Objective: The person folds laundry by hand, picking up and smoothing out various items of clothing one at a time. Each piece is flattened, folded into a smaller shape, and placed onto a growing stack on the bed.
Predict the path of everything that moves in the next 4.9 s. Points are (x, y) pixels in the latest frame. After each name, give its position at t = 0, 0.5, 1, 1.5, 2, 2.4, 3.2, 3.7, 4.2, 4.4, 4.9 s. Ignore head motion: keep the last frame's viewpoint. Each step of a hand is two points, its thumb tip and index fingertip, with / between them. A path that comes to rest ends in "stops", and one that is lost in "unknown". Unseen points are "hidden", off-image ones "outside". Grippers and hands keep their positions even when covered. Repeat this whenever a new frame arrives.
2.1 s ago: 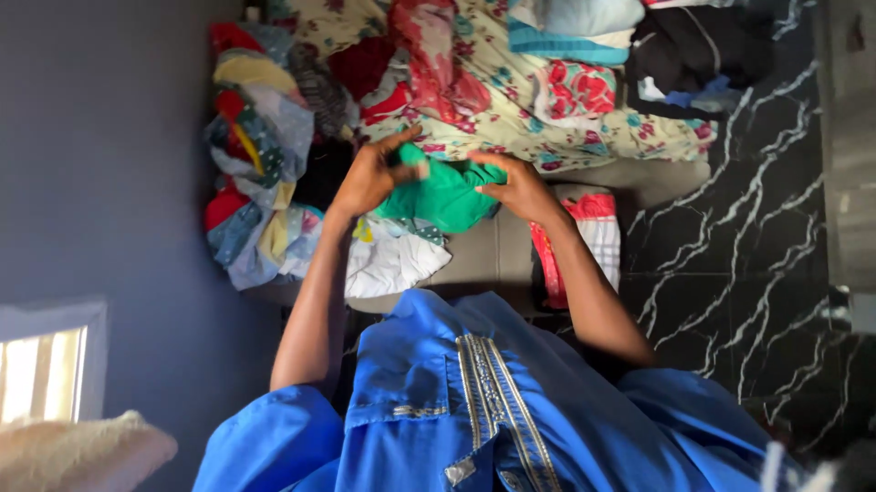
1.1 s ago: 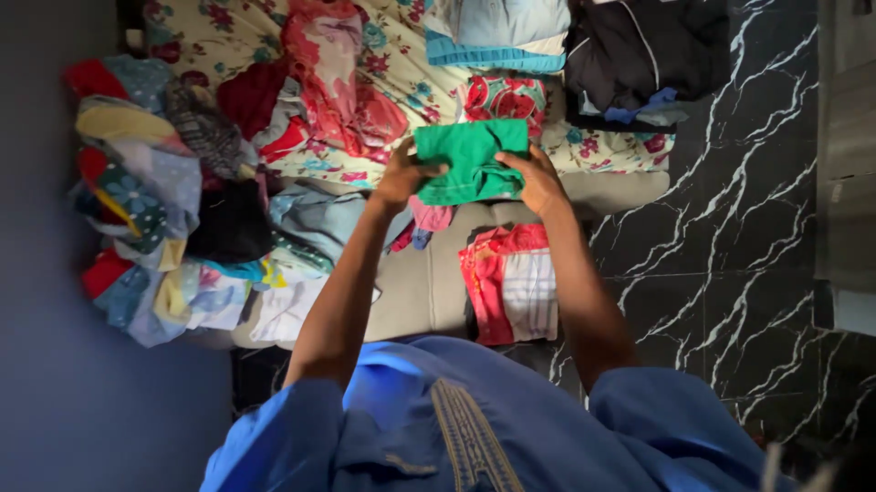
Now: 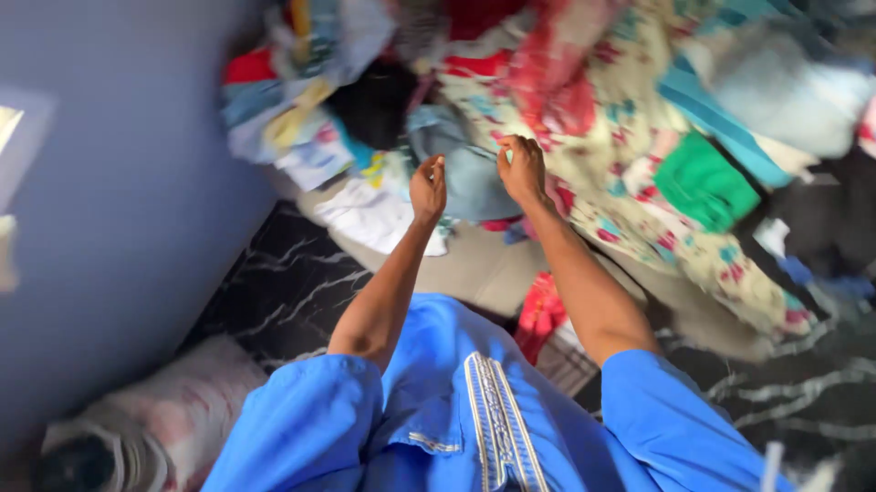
red plaid boxer shorts: hidden hidden hidden (295, 180) (290, 191) (328, 205) (329, 277) (312, 359) (338, 308) (341, 280) (356, 248)
small black garment: (372, 107) (369, 82) (303, 135) (376, 249) (346, 299) (390, 318) hidden hidden hidden hidden hidden
left hand: (441, 158)/(441, 157) (330, 203)/(347, 195) (299, 203)/(327, 201) (347, 263)/(362, 213) (271, 192)/(315, 163) (278, 185)/(346, 153) (308, 299)/(334, 231) (289, 278)/(316, 238) (243, 204)/(254, 185) (196, 162)/(208, 146) (216, 159)/(220, 148)
right hand: (500, 151)/(501, 142) (368, 124)/(388, 112) (343, 180)/(352, 194) (393, 236)/(407, 185) (398, 249)/(381, 208) (421, 258)/(415, 209) (376, 278)/(403, 268) (334, 350)/(370, 252) (421, 280)/(435, 227) (494, 254)/(489, 232) (524, 220)/(527, 168)

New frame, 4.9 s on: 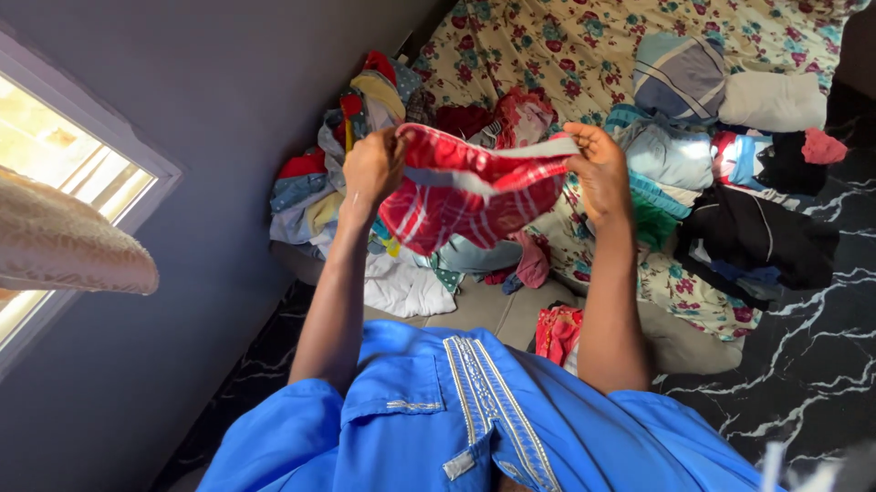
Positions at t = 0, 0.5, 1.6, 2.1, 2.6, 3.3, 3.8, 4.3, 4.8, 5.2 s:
red plaid boxer shorts: (472, 191) (466, 195) (474, 165) (485, 206) (454, 219) (447, 192) (442, 199) (443, 193) (437, 204) (479, 207)
left hand: (409, 134)/(399, 139) (398, 141)/(412, 141) (453, 134)/(454, 149) (471, 154)/(476, 155) (442, 167)/(440, 166) (460, 142)/(454, 125) (439, 130)/(434, 125) (426, 118)/(424, 113) (418, 132)/(415, 128) (438, 161)/(432, 115)
right hand: (567, 160)/(567, 127) (601, 138)/(594, 155) (503, 144)/(512, 143) (535, 175)/(533, 161) (566, 168)/(569, 177) (491, 169)/(488, 137) (496, 164)/(505, 120) (514, 157)/(504, 139) (508, 202)/(499, 182) (541, 153)/(553, 114)

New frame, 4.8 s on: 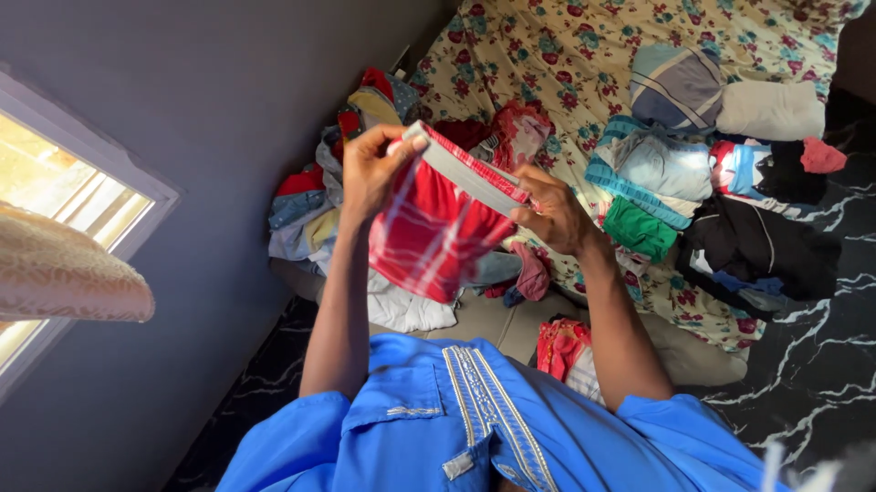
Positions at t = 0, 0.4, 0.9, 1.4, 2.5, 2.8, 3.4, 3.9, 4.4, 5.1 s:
red plaid boxer shorts: (441, 215) (483, 217) (462, 216) (481, 196) (481, 211) (490, 206) (463, 218) (478, 194) (505, 145) (624, 214)
left hand: (421, 143)/(418, 139) (441, 172)/(434, 126) (429, 156)/(421, 130) (420, 194)/(422, 176) (428, 185)/(420, 172) (426, 152)/(416, 145) (413, 183)/(471, 180) (460, 184)/(466, 176) (488, 144)/(512, 139) (599, 190)/(595, 192)
right hand: (512, 212)/(503, 191) (544, 161)/(556, 122) (538, 174)/(527, 158) (527, 161)/(514, 159) (535, 194)/(550, 188) (546, 157)/(551, 152) (471, 158)/(463, 150) (513, 155)/(530, 133) (549, 171)/(541, 160) (650, 223)/(666, 211)

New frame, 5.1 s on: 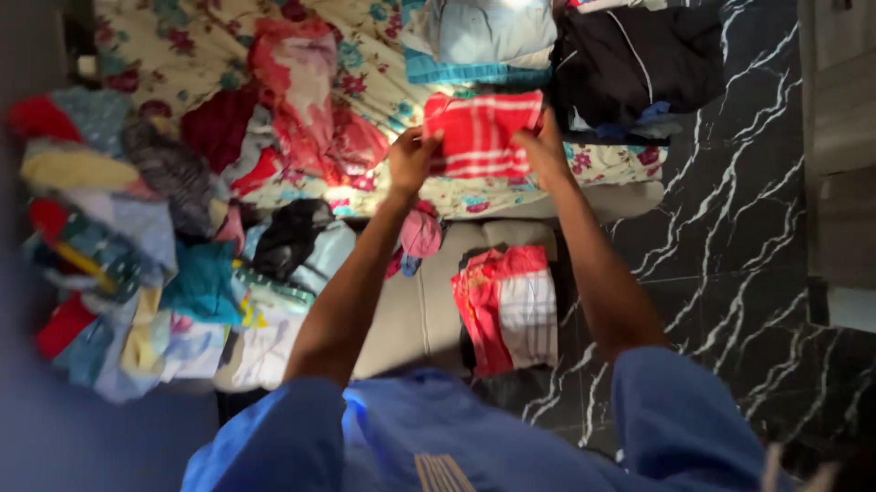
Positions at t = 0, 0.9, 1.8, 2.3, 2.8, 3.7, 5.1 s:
red plaid boxer shorts: (482, 135) (502, 96) (490, 98) stops
turquoise underwear: (203, 283) (203, 283) (211, 255) (200, 270) (246, 302) (250, 261) (270, 275)
left hand: (438, 133)/(435, 131) (489, 86)/(465, 59) (230, 349)/(227, 338) (113, 425)/(65, 434) (110, 418)/(116, 403) (64, 480)/(70, 462) outside
right hand: (515, 133)/(524, 103) (524, 77)/(526, 61) (213, 311)/(197, 278) (140, 288)/(155, 295) (150, 486)/(136, 410) (336, 233)/(318, 218) (366, 240)/(336, 245)

